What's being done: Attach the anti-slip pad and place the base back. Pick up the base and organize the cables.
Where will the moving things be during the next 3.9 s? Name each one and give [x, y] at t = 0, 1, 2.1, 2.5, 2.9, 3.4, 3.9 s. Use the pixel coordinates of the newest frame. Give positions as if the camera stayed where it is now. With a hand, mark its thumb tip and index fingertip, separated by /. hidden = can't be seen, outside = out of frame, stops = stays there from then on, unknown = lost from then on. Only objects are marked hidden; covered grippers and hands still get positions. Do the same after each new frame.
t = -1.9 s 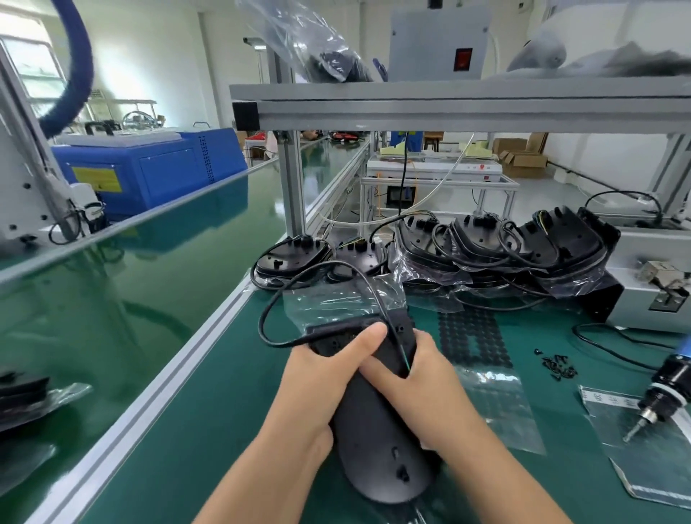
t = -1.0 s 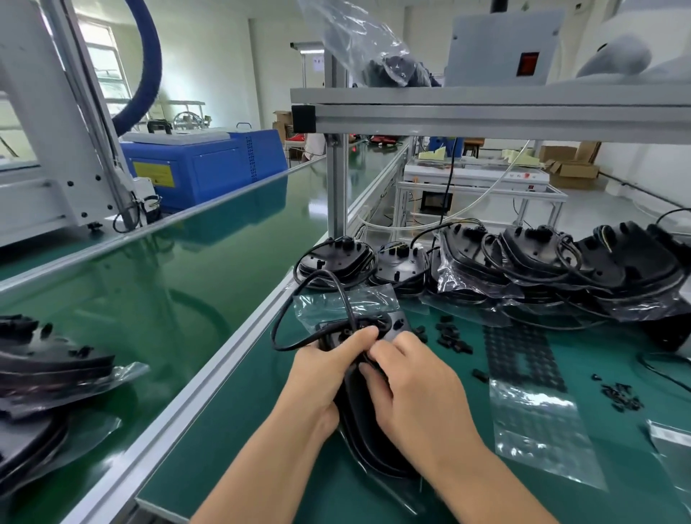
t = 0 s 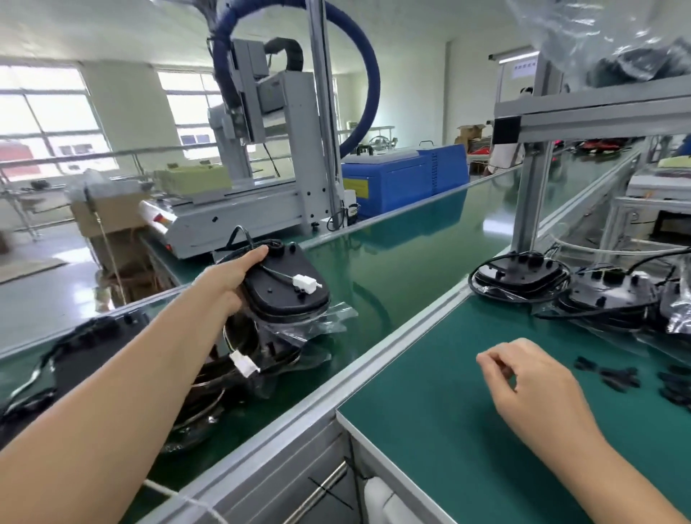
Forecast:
black plastic base with cable: [283, 283] [222, 291] hidden hidden hidden hidden hidden
black plastic base with cable: outside outside outside outside outside [672, 310] [655, 454]
left hand: [272, 248]/[270, 259] [203, 255]/[173, 284] [520, 270]/[503, 286] outside outside [651, 302]/[636, 318] [524, 285]/[563, 307]
right hand: [481, 360]/[483, 377] [444, 358]/[444, 372] [687, 369]/outside outside outside outside outside

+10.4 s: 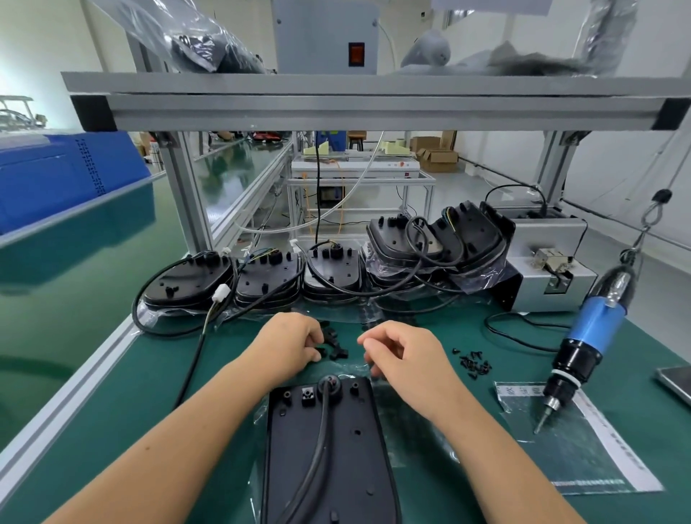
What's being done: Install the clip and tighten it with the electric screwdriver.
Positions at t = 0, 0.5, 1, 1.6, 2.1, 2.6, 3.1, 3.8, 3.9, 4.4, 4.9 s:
small black cable clip: hidden [345, 336] [336, 345] [311, 363] [307, 377] [313, 385] [311, 385] [309, 397] stops
left hand: [317, 351]/[320, 339] [338, 333]/[342, 316] [338, 344]/[346, 323] [303, 366]/[314, 351] [301, 380]/[308, 366] [309, 383]/[317, 379] [304, 380]/[309, 378] [339, 339]/[341, 338] [374, 317]/[379, 322] [449, 338]/[450, 345] [453, 328]/[457, 335]
right hand: [368, 340]/[357, 348] [345, 343]/[337, 327] [343, 343]/[329, 326] [338, 387]/[313, 372] [315, 387]/[314, 382] [318, 384]/[315, 382] [316, 378]/[317, 381] [329, 365]/[327, 363] [367, 332]/[365, 338] [493, 302]/[486, 300] [600, 303]/[607, 298]

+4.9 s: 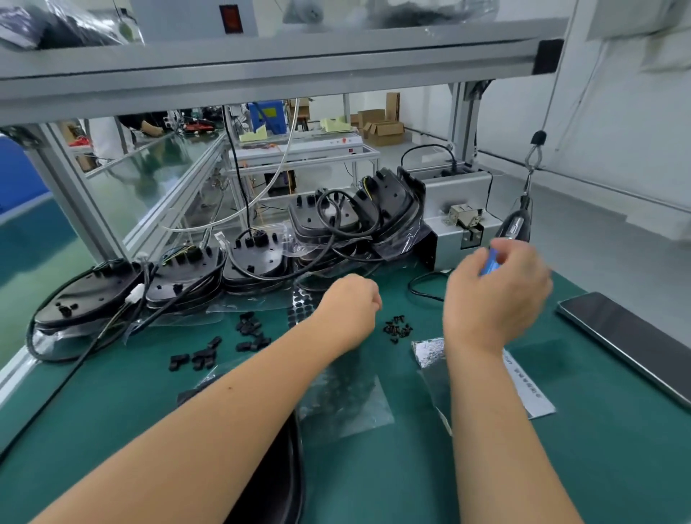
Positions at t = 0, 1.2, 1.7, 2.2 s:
blue electric screwdriver: [496, 259] [482, 241] [479, 243] [463, 239]
left hand: [370, 298]/[377, 303] [338, 328]/[343, 311] [339, 327]/[338, 314] [212, 318]/[218, 329]
right hand: [490, 250]/[498, 244] [446, 217]/[438, 232] [445, 216]/[434, 233] [471, 211]/[433, 227]

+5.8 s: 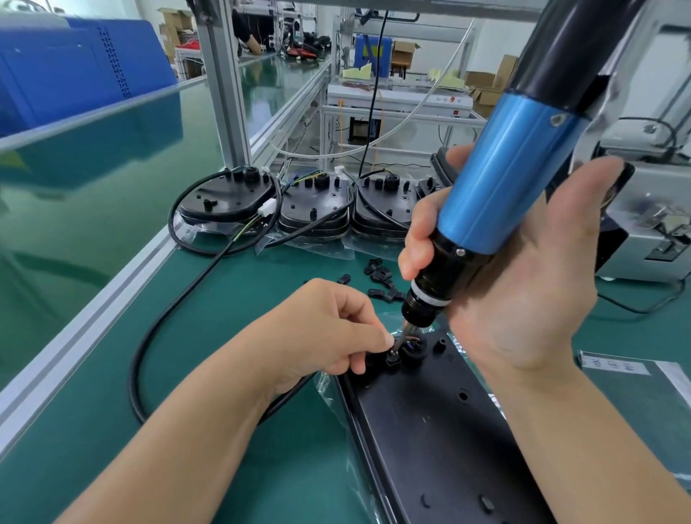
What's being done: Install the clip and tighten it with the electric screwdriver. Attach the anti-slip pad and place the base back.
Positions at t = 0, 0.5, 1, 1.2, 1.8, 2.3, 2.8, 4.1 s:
blue electric screwdriver: hidden hidden [526, 183] [623, 166] outside outside outside outside
clear sheet of black anti-slip pads: [478, 338] [478, 338] [478, 338] [478, 338] [478, 338] [478, 338] [485, 326] [475, 334]
left hand: [389, 343]/[375, 349] [394, 344]/[378, 352] [396, 350]/[386, 359] [407, 372]/[401, 356] [417, 392]/[408, 353] [482, 353]/[463, 272] [471, 333]/[459, 297] [473, 322]/[471, 312]

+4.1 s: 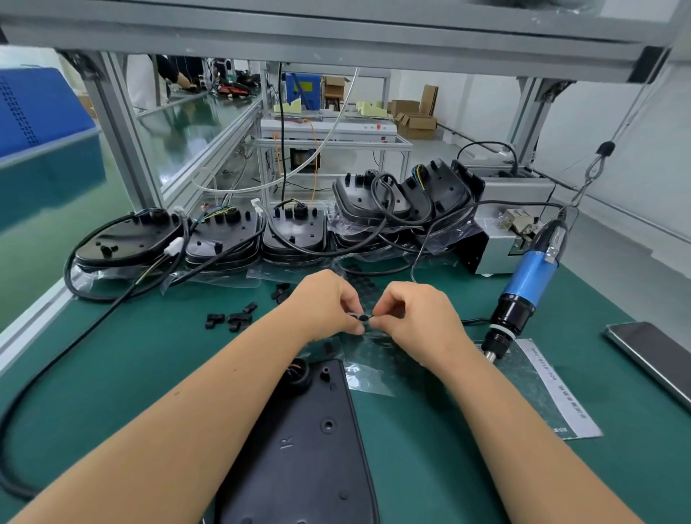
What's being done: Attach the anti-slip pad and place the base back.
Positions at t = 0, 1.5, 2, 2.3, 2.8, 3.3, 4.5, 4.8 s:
clear sheet of black anti-slip pads: [365, 340] [334, 345] stops
small round black anti-slip pad: [364, 318] [328, 418] [326, 420] [325, 420] [323, 426] [342, 416] hidden hidden
left hand: [366, 329]/[362, 320] [319, 331]/[323, 320] [321, 333]/[325, 331] [321, 334]/[324, 333] [321, 333]/[324, 331] [320, 333]/[323, 333] [191, 336]/[212, 331] [331, 397]/[334, 399]
right hand: [368, 319]/[377, 319] [323, 414]/[322, 429] [322, 416]/[320, 426] [325, 416]/[324, 432] [321, 424]/[322, 431] [329, 408]/[346, 403] [334, 365]/[333, 389] [348, 328]/[324, 375]

